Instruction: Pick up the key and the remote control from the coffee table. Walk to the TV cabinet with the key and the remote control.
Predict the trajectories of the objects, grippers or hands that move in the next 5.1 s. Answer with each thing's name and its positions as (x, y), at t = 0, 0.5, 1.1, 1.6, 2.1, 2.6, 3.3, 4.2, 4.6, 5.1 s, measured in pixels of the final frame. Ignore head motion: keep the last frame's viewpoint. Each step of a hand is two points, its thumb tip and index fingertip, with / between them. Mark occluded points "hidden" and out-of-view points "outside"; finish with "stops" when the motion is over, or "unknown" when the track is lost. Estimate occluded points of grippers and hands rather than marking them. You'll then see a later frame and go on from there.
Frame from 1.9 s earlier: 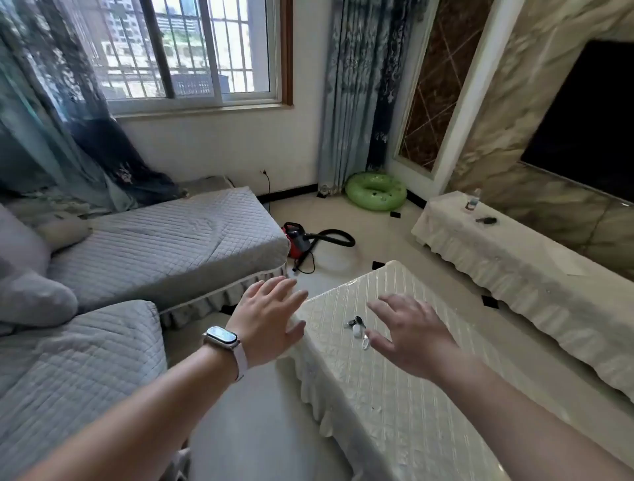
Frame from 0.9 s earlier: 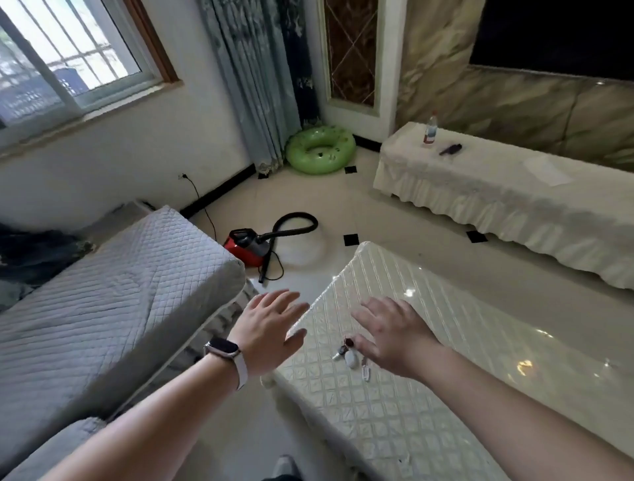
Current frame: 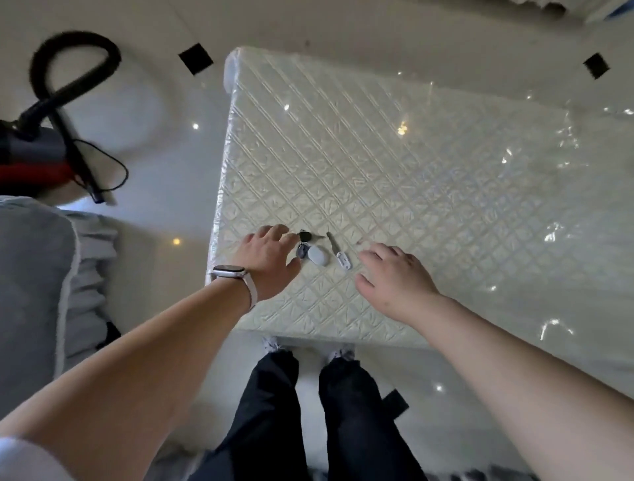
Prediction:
key bunch with white oval remote fob: (312, 251) (312, 251) (318, 259) (313, 260) (355, 236) outside hidden outside outside outside
metal key with white tag: (339, 253) (339, 253) (334, 252) (347, 276) (487, 289) outside hidden outside outside outside
left hand: (301, 255)/(299, 232) (317, 260)/(312, 238) (318, 258)/(309, 250) (314, 261)/(303, 262) (366, 245)/(345, 248) unknown
right hand: (359, 272)/(360, 254) (337, 265)/(347, 253) (339, 262)/(342, 259) (348, 275)/(353, 277) (495, 272)/(517, 278) outside unknown

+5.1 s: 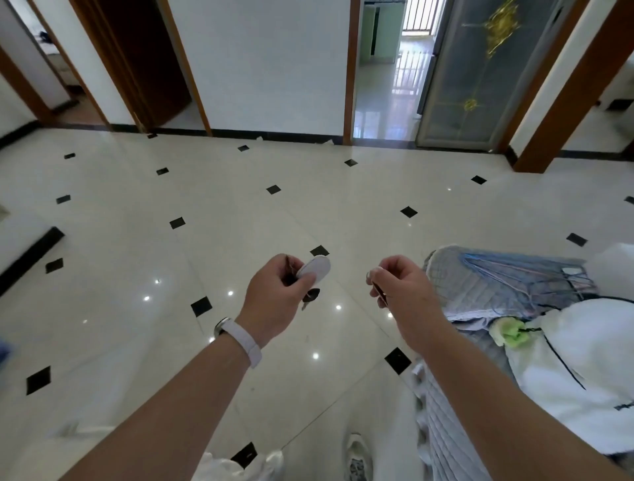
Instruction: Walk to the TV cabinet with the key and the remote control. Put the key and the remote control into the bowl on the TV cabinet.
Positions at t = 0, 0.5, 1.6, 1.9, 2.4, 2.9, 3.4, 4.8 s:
key bunch with white oval remote fob: (312, 273) (304, 215) (124, 172) (93, 154) (24, 160) outside outside outside
metal key with white tag: (376, 286) (348, 219) (156, 160) (118, 138) (45, 137) outside outside outside
left hand: (312, 274)/(303, 275) (303, 216)/(296, 218) (126, 167)/(122, 174) (95, 152)/(91, 158) (24, 159)/(22, 162) outside outside outside
right hand: (372, 278)/(376, 276) (347, 216)/(347, 213) (153, 159)/(152, 157) (113, 137)/(113, 136) (39, 137)/(41, 136) outside outside outside

